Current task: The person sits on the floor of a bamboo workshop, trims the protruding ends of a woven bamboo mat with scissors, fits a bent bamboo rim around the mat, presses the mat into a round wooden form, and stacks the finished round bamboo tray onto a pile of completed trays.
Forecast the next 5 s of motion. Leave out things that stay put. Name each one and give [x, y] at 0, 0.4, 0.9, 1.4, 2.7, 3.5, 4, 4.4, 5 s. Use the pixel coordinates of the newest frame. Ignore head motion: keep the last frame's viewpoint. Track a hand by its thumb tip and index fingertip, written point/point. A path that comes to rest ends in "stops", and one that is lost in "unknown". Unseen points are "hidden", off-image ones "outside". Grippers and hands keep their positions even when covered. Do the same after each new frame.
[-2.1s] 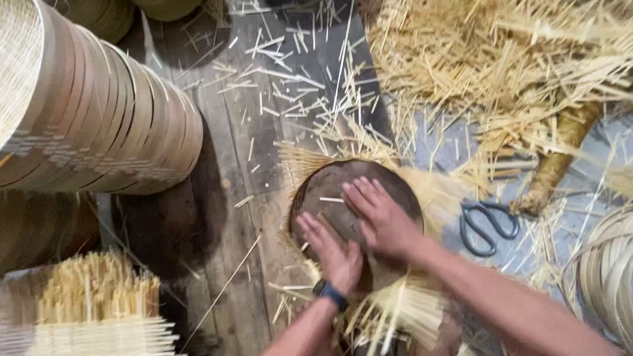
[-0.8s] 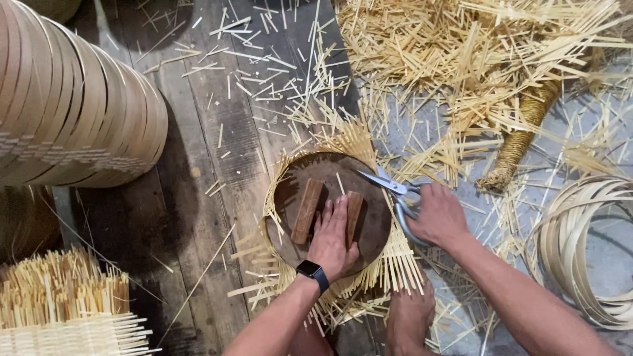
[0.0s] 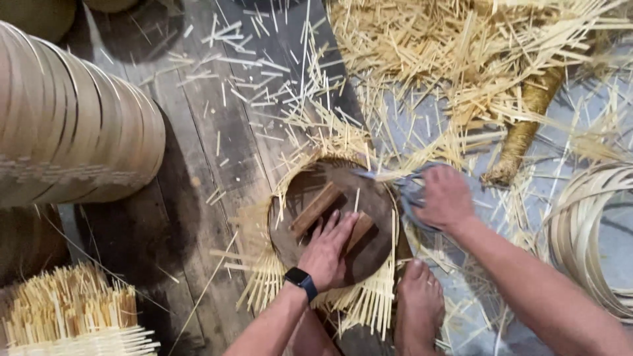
grey-handled scissors: [404, 183] [398, 183] [405, 180] [398, 173] [399, 166] [391, 165] [381, 164] [378, 164] [391, 171]
round wooden form with two handles: [333, 222] [327, 221] [334, 225] [338, 220] [334, 212] [334, 213] [329, 207] [333, 211] [331, 215]
round woven bamboo tray: [333, 224] [327, 223] [334, 227] [338, 222] [334, 214] [334, 215] [329, 209] [333, 213] [331, 217]
left hand: [338, 256]/[354, 210] [350, 253]/[338, 218] [363, 255]/[349, 233] [357, 260]/[341, 240] [354, 255]/[346, 198] [327, 254]/[349, 211] [359, 245]/[348, 219] [359, 254]/[345, 232] [352, 239]/[331, 225]
right hand: [404, 191]/[427, 179] [416, 189]/[432, 181] [404, 190]/[426, 173] [413, 182]/[423, 165] [413, 180]/[427, 169] [409, 176]/[421, 162] [410, 172]/[419, 158] [410, 178]/[420, 165] [422, 182]/[427, 168]

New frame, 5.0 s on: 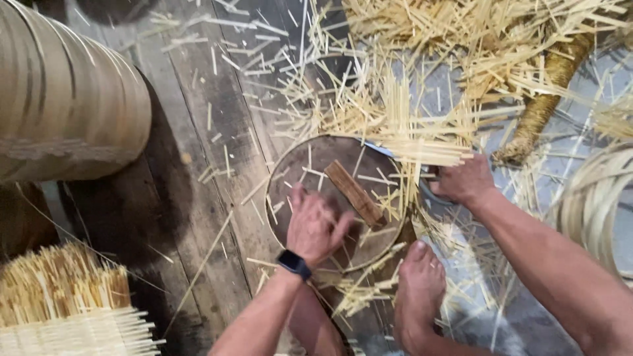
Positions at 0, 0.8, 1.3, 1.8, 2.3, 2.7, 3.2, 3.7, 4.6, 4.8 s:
grey-handled scissors: [401, 158] [403, 160] [408, 157] [514, 68] [448, 183] [456, 187] stops
round wooden form with two handles: [336, 203] [338, 206] [341, 208] [343, 211] [343, 218] [340, 214] [339, 214] [344, 209] [334, 177] [350, 163]
round woven bamboo tray: [336, 205] [338, 208] [342, 210] [344, 212] [345, 217] [341, 213] [339, 215] [342, 211] [332, 181] [327, 161]
left hand: [357, 229]/[336, 213] [374, 236]/[341, 182] [372, 243]/[348, 186] [367, 253]/[356, 191] [346, 147]/[338, 143] [356, 146]/[346, 140] [280, 188]/[275, 185] [286, 242]/[284, 242] [298, 233]/[288, 216] [298, 237]/[288, 199]
right hand: [432, 170]/[438, 156] [426, 168]/[430, 152] [422, 171]/[427, 152] [489, 101]/[501, 116] [443, 201]/[450, 185] [407, 198]/[410, 196] [408, 215]/[411, 212] [407, 214]/[410, 210] [400, 198]/[408, 181] [377, 186]/[363, 173]

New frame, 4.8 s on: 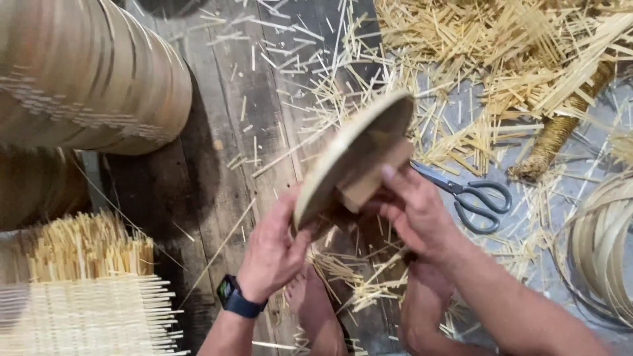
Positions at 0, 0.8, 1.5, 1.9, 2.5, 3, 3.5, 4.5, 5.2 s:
round wooden form with two handles: [361, 163] [414, 238] [393, 241] [375, 216] [349, 180] [349, 180] [349, 180] [349, 180] hidden
round woven bamboo tray: [341, 153] [243, 179] [333, 188] [325, 174] outside outside outside stops
square woven bamboo mat: [84, 318] [84, 318] [84, 318] [84, 318] [84, 318] [84, 318] [84, 318] [230, 222] [342, 188]
left hand: [310, 223]/[304, 188] [158, 171]/[184, 191] [273, 140]/[279, 145] [345, 254]/[361, 222] outside outside [51, 203]/outside [263, 274]/[257, 280] [269, 212]/[262, 207]
right hand: [385, 179]/[373, 171] [423, 233]/[408, 226] [384, 256]/[380, 261] [387, 263]/[386, 251] [388, 257]/[386, 253] [392, 252]/[391, 249] [389, 252]/[389, 249] [424, 231]/[411, 228] [415, 186]/[417, 183]

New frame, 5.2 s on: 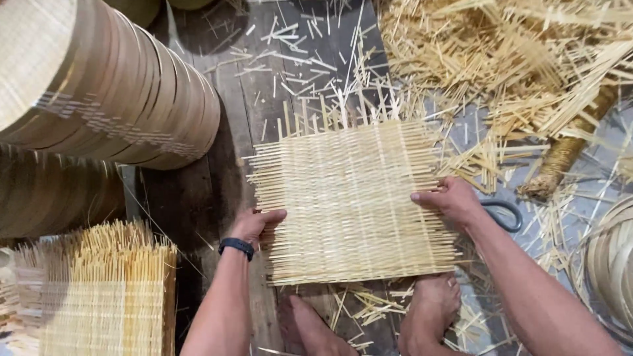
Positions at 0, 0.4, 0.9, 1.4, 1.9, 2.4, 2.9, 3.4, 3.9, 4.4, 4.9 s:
square woven bamboo mat: [351, 198] [348, 198] [355, 184] [350, 195] [352, 193] [355, 190] [343, 190] stops
bent bamboo rim hoop: hidden hidden hidden outside outside outside [543, 206] [332, 196] [323, 194] [336, 198] [342, 192]
left hand: [283, 214]/[277, 211] [283, 210]/[252, 195] [352, 258]/[363, 211] [350, 269]/[363, 218] [352, 271]/[365, 218] [356, 268]/[369, 216] [378, 183]/[394, 195] [252, 180]/[269, 181] [250, 185]/[266, 188] [281, 202]/[274, 193] [285, 204]/[281, 198]
right hand: [419, 197]/[421, 195] [413, 196]/[420, 188] [445, 190]/[460, 177] [599, 307]/outside [574, 255]/[629, 253] [578, 305]/[586, 302] [609, 232]/[591, 219] [462, 120]/[427, 140] [427, 161]/[420, 154] [406, 179]/[411, 164] [408, 175]/[414, 166]

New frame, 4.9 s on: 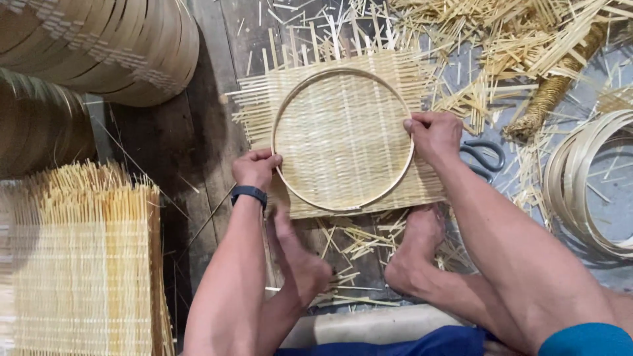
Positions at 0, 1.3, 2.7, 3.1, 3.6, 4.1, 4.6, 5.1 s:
round wooden form with two handles: hidden hidden hidden hidden hidden [367, 137] [374, 154] [374, 151]
square woven bamboo mat: [343, 136] [357, 127] [346, 142] [344, 133] [352, 138] [358, 148] [370, 163] [370, 160]
bent bamboo rim hoop: [342, 139] [353, 128] [346, 143] [344, 133] [351, 140] [358, 162] [370, 161] [370, 159]
left hand: [278, 159]/[272, 154] [333, 79]/[332, 73] [299, 87]/[295, 106] [246, 113]/[257, 124] [284, 129]/[283, 140] [237, 137]/[236, 136] [250, 130]/[211, 141] [242, 117]/[230, 125]
right hand: [407, 125]/[413, 117] [330, 208]/[323, 169] [383, 77]/[386, 104] [480, 67]/[493, 84] [431, 141]/[429, 138] [478, 109]/[452, 113] [425, 143]/[430, 118] [376, 161]/[366, 123]

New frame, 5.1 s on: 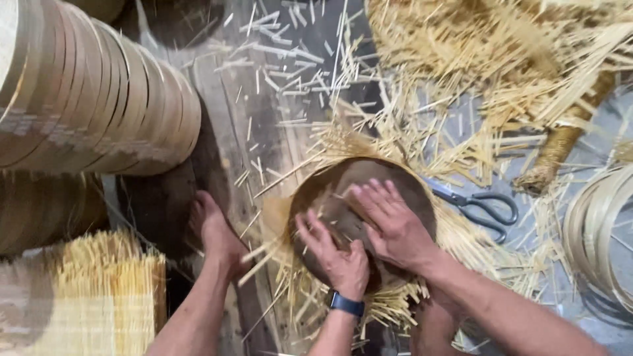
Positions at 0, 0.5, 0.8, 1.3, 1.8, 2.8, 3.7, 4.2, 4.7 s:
grey-handled scissors: [473, 205] [467, 207] [467, 216] [438, 213] [420, 201] [430, 199] [419, 193] [424, 197] [435, 194]
round wooden form with two handles: [362, 223] [368, 234] [369, 239] [364, 246] [356, 232] [354, 235] [362, 236] [356, 232] [360, 227]
square woven bamboo mat: [362, 227] [367, 237] [367, 242] [362, 248] [354, 234] [351, 237] [360, 238] [353, 234] [356, 229]
bent bamboo rim hoop: [362, 225] [367, 235] [367, 239] [362, 246] [354, 232] [351, 235] [360, 236] [353, 232] [357, 228]
left hand: [222, 200]/[217, 200] [338, 188]/[319, 150] [332, 191]/[320, 152] [400, 233]/[347, 211] [390, 241]/[352, 198] [370, 253]/[371, 208] [359, 274]/[388, 244] [379, 210]/[320, 219] [393, 232]/[338, 203]
right hand: [366, 231]/[352, 195] [475, 228]/[487, 208] [484, 248]/[487, 225] [443, 228]/[461, 206] [426, 211]/[449, 203] [447, 200]/[456, 197] [443, 199]/[450, 192] [440, 207]/[447, 194] [454, 205]/[461, 202]

